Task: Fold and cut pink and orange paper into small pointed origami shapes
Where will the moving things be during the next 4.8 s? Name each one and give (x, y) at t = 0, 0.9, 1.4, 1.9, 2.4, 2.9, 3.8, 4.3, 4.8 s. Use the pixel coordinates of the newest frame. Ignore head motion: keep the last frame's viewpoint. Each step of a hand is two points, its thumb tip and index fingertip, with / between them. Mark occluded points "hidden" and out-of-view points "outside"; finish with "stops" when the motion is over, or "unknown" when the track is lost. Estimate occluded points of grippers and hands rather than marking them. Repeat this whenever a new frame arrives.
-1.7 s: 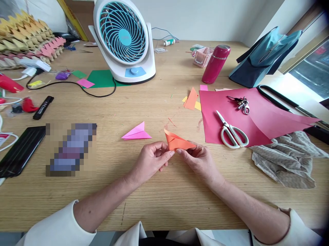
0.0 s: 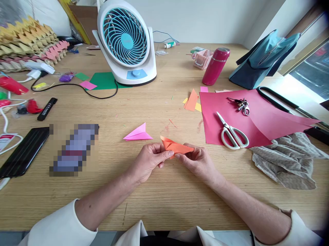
folded orange paper triangle: (176, 147) (176, 146) (175, 148) (177, 144) (178, 145) (175, 144) (172, 155) (177, 145) (171, 145)
left hand: (177, 152)/(172, 156) (176, 151)/(172, 154) (168, 141)/(162, 145) (180, 156)/(173, 159) (177, 153)/(168, 159) (171, 145)/(167, 150) (172, 145)/(168, 152) (177, 152)/(169, 158) (171, 145)/(166, 150)
right hand: (174, 156)/(177, 157) (172, 156)/(173, 156) (172, 157)/(179, 161) (175, 153)/(178, 159) (175, 154)/(177, 156) (177, 152)/(187, 158) (171, 162)/(183, 168) (174, 153)/(180, 161) (177, 155)/(187, 163)

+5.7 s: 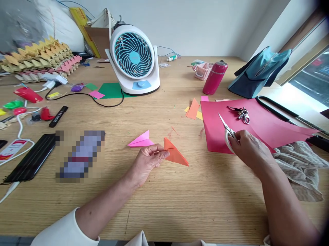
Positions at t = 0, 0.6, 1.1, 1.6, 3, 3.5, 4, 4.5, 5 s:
folded orange paper triangle: (174, 153) (177, 161) (173, 166) (174, 161) (175, 156) (165, 146) (164, 144) (169, 150) (170, 149)
white-handled scissors: (230, 135) (192, 153) (186, 160) (189, 156) (192, 153) (186, 164) (184, 167) (190, 153) (191, 153)
left hand: (171, 152)/(168, 155) (178, 157)/(169, 164) (173, 153)/(170, 158) (175, 156)/(171, 160) (173, 155)/(175, 156) (164, 148)/(165, 140) (164, 147)/(162, 136) (169, 154)/(168, 140) (174, 158)/(171, 157)
right hand: (227, 136)/(233, 141) (180, 166)/(188, 161) (175, 176)/(185, 167) (175, 171)/(185, 164) (177, 167)/(185, 160) (182, 166)/(184, 174) (181, 168)/(181, 178) (177, 167)/(181, 157) (177, 167)/(183, 158)

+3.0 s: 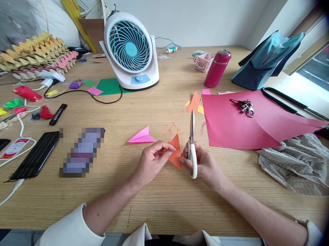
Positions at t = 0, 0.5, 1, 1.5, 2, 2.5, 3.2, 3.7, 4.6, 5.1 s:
folded orange paper triangle: (175, 151) (165, 141) (163, 139) (169, 145) (170, 145) (156, 145) (175, 148) (172, 154) (179, 159) (157, 139)
white-handled scissors: (192, 148) (185, 160) (183, 163) (190, 149) (191, 149) (195, 146) (205, 141) (204, 142) (198, 148) (186, 165)
left hand: (173, 151)/(175, 151) (164, 144)/(165, 135) (163, 143)/(162, 131) (169, 149)/(167, 136) (174, 154)/(171, 153) (155, 144)/(152, 148) (165, 148)/(183, 148) (171, 154)/(167, 157) (182, 161)/(181, 161) (161, 139)/(160, 142)
right hand: (177, 163)/(186, 155) (182, 161)/(184, 170) (181, 164)/(182, 173) (178, 163)/(181, 153) (177, 163)/(184, 153) (180, 158)/(185, 151) (186, 152)/(193, 144) (187, 147)/(191, 145) (182, 157)/(189, 151) (181, 167)/(184, 174)

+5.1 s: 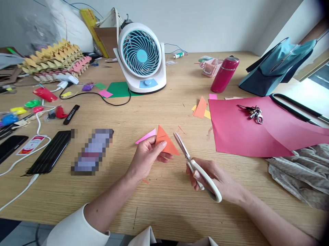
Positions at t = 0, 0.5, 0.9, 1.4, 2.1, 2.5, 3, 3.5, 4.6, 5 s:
folded orange paper triangle: (166, 142) (161, 141) (161, 142) (161, 142) (161, 142) (165, 147) (167, 149) (168, 150) (171, 156) (170, 155)
white-handled scissors: (196, 169) (193, 173) (192, 174) (192, 174) (190, 172) stops
left hand: (170, 143)/(168, 146) (170, 141)/(166, 141) (169, 142)/(166, 141) (170, 142)/(166, 144) (169, 142)/(166, 142) (173, 146)/(172, 148) (175, 149)/(175, 150) (176, 150)/(176, 153) (179, 156)/(180, 162) (177, 153)/(179, 161)
right hand: (189, 172)/(191, 179) (185, 177)/(190, 185) (185, 180)/(189, 185) (183, 180)/(191, 185) (182, 178)/(193, 185) (182, 178)/(191, 185) (182, 178)/(192, 185) (181, 177)/(189, 184) stops

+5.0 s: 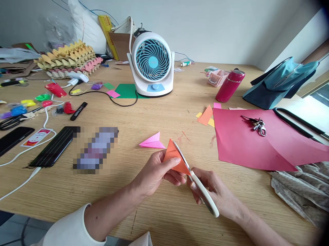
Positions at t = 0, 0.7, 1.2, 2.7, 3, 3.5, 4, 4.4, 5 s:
folded orange paper triangle: (176, 159) (182, 168) (182, 168) (186, 170) (186, 168) (189, 166) (189, 173) (188, 181) (187, 193)
white-handled scissors: (195, 178) (195, 176) (195, 176) (248, 147) stops
left hand: (183, 158)/(184, 166) (190, 169)/(189, 178) (191, 169)/(188, 178) (186, 171)/(184, 168) (184, 161)/(179, 166) (183, 163)/(183, 162) (176, 165)/(182, 168) (175, 168)/(183, 175) (174, 181)/(185, 186)
right hand: (185, 185)/(191, 191) (187, 184)/(191, 190) (186, 182)/(190, 190) (190, 170)/(191, 168) (191, 167)/(196, 173) (192, 164)/(195, 167) (193, 176)/(187, 166) (195, 179)/(193, 178) (191, 194)/(190, 193)

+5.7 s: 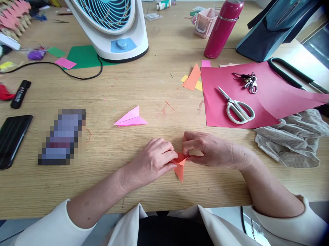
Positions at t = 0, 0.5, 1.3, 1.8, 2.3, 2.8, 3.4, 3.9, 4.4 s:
left hand: (177, 163)/(177, 161) (178, 164)/(174, 165) (171, 156)/(168, 160) (166, 156)/(165, 158) (163, 155)/(164, 161) (160, 157)/(162, 160) (163, 155)/(164, 161) (164, 154)/(162, 160) (165, 155)/(161, 159)
right hand: (192, 155)/(191, 161) (185, 165)/(185, 167) (186, 161)/(191, 162) (184, 158)/(192, 161) (183, 159)/(189, 161) (182, 157)/(189, 161) (182, 157)/(190, 160) (183, 153)/(189, 158) (182, 152)/(189, 156)

